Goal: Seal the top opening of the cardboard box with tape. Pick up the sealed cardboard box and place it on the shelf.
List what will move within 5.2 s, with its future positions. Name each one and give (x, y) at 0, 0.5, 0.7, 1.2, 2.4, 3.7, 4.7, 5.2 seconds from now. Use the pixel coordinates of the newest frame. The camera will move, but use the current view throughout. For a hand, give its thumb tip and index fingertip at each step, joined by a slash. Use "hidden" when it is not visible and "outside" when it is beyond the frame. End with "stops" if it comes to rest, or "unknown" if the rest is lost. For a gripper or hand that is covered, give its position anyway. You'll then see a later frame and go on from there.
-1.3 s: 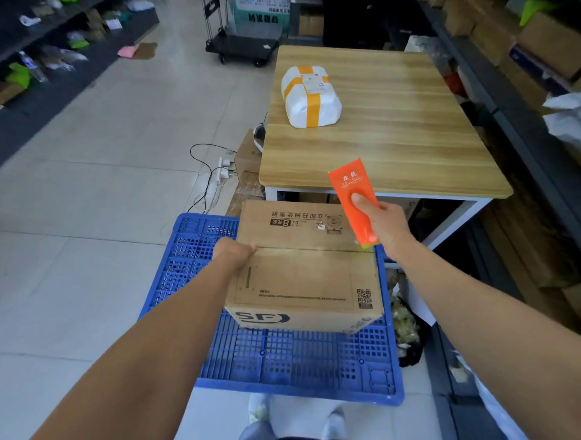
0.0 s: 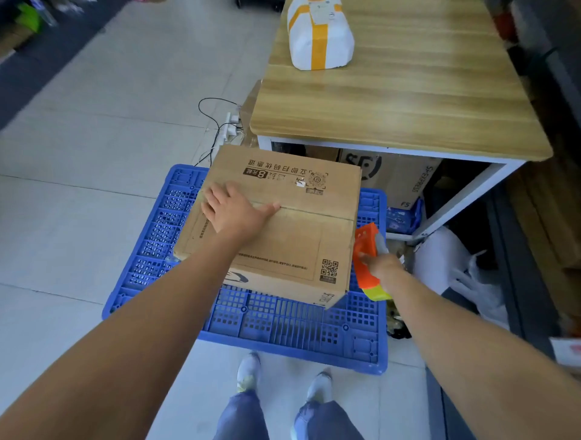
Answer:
brown SF Express cardboard box: (271, 222) (270, 224) (270, 223) (272, 223) (259, 225) (241, 206) (254, 230) (216, 264)
orange tape dispenser with yellowish tape roll: (370, 263) (356, 291) (343, 301) stops
left hand: (277, 201)/(221, 180) (268, 196)/(226, 181) (248, 189)/(194, 174) (234, 187)/(208, 192) (200, 177)/(186, 197) (166, 252)/(173, 253) (173, 280)/(172, 273) (154, 236)/(146, 232)
right hand: (362, 252)/(382, 246) (362, 253)/(356, 266) (343, 190)/(344, 220) (323, 208)/(337, 220) (327, 198)/(346, 216) (311, 275)/(307, 260) (334, 273)/(316, 285) (311, 250)/(293, 260)

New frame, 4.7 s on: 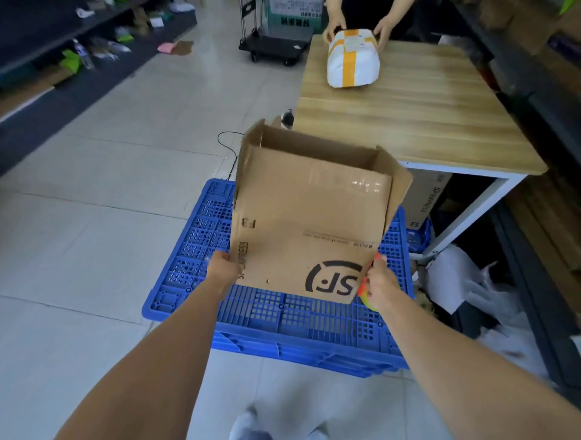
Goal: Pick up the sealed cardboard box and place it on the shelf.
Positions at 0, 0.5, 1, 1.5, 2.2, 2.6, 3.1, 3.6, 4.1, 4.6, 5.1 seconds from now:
brown SF Express cardboard box: (310, 216) (279, 243) (277, 245) (280, 240) (270, 240) (364, 192) outside hidden hidden hidden hidden
left hand: (235, 261)/(232, 256) (231, 214)/(215, 216) (278, 214)/(242, 232) (232, 238)/(229, 236) (195, 213)/(211, 203) (274, 140)/(287, 128) outside unknown
right hand: (381, 255)/(367, 265) (369, 226)/(343, 244) (340, 271)/(342, 261) (354, 271)/(365, 263) (331, 261)/(338, 254) (460, 245)/(468, 237) unknown

